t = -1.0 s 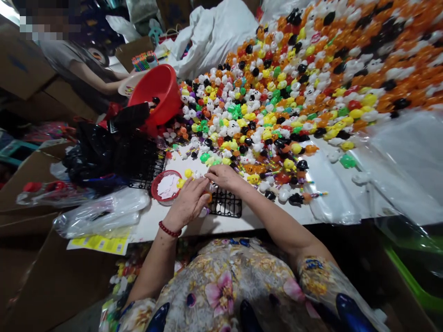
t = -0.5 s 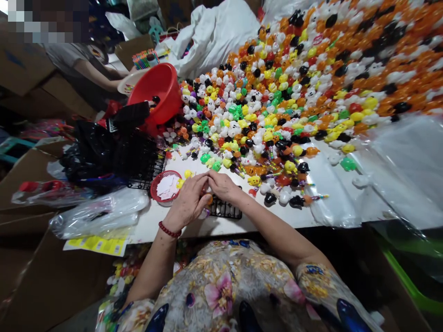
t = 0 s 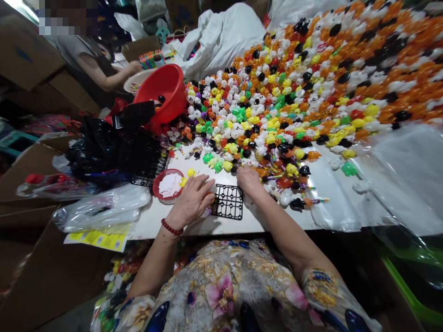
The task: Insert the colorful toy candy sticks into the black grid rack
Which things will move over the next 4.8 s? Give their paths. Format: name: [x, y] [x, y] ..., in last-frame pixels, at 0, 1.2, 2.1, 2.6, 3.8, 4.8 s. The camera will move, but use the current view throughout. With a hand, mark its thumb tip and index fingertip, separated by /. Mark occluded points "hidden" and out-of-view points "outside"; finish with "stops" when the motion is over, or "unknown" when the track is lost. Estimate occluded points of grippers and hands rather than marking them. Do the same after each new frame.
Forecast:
left hand: [210, 194]/[215, 182] [209, 189]/[212, 174] [205, 174]/[207, 163] [208, 170]/[209, 171] [211, 175]/[214, 170] [214, 175]/[217, 168]
right hand: [239, 174]/[238, 173] [211, 184]/[211, 181] [215, 186]/[209, 181] [213, 186]/[209, 179] [212, 184]/[209, 181] [214, 183]/[209, 184]

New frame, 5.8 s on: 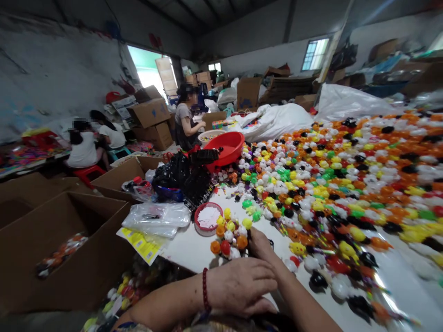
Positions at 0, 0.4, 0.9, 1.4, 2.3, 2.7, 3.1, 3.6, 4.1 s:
white candy stick with red collar: [291, 265] [288, 263] [284, 261] [278, 252] [242, 256] [243, 255] [243, 255] hidden hidden
yellow candy stick with black collar: hidden hidden hidden hidden [315, 254] [320, 250] [273, 242] [250, 241] hidden
white-headed candy stick: hidden hidden hidden hidden hidden hidden hidden [310, 259] [295, 249]
left hand: [272, 302]/[273, 283] [252, 283]/[258, 268] [252, 279]/[254, 264] [246, 278]/[246, 262] [242, 278]/[248, 266] [243, 277]/[247, 263] [232, 270]/[241, 260] [244, 254]/[254, 239] [242, 255]/[255, 244]

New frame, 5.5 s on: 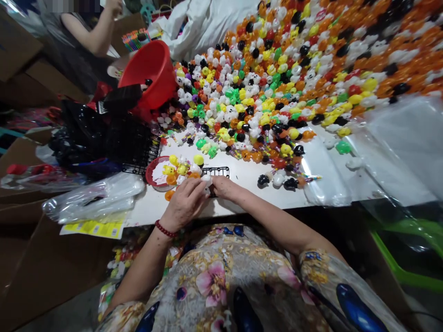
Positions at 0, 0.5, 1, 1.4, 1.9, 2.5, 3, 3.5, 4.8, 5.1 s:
round black-headed candy stick: [263, 181] [264, 181] [234, 163] [213, 173] hidden hidden hidden hidden hidden hidden
black cat candy stick: [292, 184] [292, 184] [292, 184] [292, 184] [292, 184] [297, 186] [293, 175] [235, 168] [210, 175] [211, 175]
left hand: [204, 196]/[211, 182] [209, 196]/[213, 179] [207, 191]/[210, 176] [204, 192]/[211, 177] [206, 191]/[211, 175] [208, 190]/[212, 175] [209, 191]/[215, 176] [208, 188]/[213, 176] [210, 185]/[211, 170] [209, 185]/[211, 170]
right hand: [209, 188]/[204, 189] [265, 177]/[259, 176] [248, 171]/[243, 171] [214, 171]/[209, 168] [202, 170]/[197, 174] [307, 187]/[296, 176] [302, 179]/[298, 173] [226, 175]/[228, 173] [211, 178]/[204, 177] [217, 179]/[211, 174]

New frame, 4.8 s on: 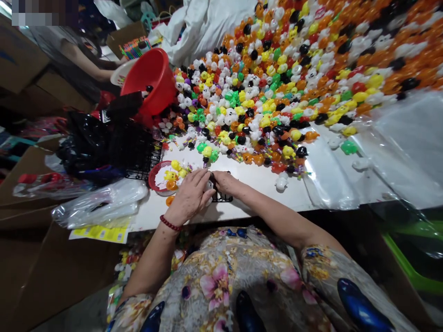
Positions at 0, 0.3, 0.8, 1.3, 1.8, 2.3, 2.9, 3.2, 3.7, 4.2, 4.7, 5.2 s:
black grid rack: [217, 191] [217, 191] [217, 191] [210, 192] [204, 198] [208, 198] stops
white candy stick with red collar: hidden hidden [206, 200] [199, 204] [187, 210] stops
white-headed candy stick: hidden hidden [207, 186] [202, 190] [195, 198] stops
black cat candy stick: [212, 179] [212, 179] [207, 174] [204, 178] [201, 187] stops
white ghost candy stick: hidden hidden hidden hidden [216, 164] [216, 164] [214, 162] [217, 165] [212, 176] [211, 177] [207, 179] [203, 177]
left hand: [212, 189]/[212, 174] [211, 189]/[212, 174] [200, 192]/[202, 174] [158, 206]/[161, 192] [141, 198]/[160, 189] [131, 203]/[145, 192] [165, 195]/[170, 177] [168, 190]/[175, 173] [176, 186]/[182, 169] [180, 179]/[188, 170] [184, 180]/[190, 177] [184, 181]/[188, 185]
right hand: [213, 181]/[206, 180] [219, 182]/[213, 177] [268, 185]/[261, 181] [217, 198]/[211, 195] [215, 186]/[209, 180] [214, 176]/[219, 179] [212, 173]/[214, 175] [211, 178]/[210, 178] [207, 183]/[205, 184] [204, 185]/[203, 187] stops

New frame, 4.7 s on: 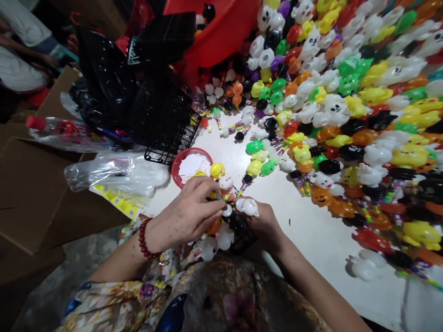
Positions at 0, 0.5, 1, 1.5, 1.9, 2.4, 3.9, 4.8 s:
white ghost candy stick: [247, 207] [243, 200] [236, 196] [241, 196] [247, 206] [248, 196] [225, 205] hidden
left hand: [219, 210]/[228, 205] [218, 212]/[222, 216] [223, 234]/[228, 232] [223, 233]/[227, 231] [217, 235]/[222, 239] [218, 241]/[225, 241] [218, 236]/[232, 209] [219, 238]/[237, 213]
right hand: [236, 210]/[231, 206] [238, 208]/[233, 211] [236, 207]/[231, 210] [231, 207]/[229, 204] [242, 212]/[233, 195] [240, 202]/[245, 194] [226, 208]/[226, 208] [254, 197]/[248, 194]

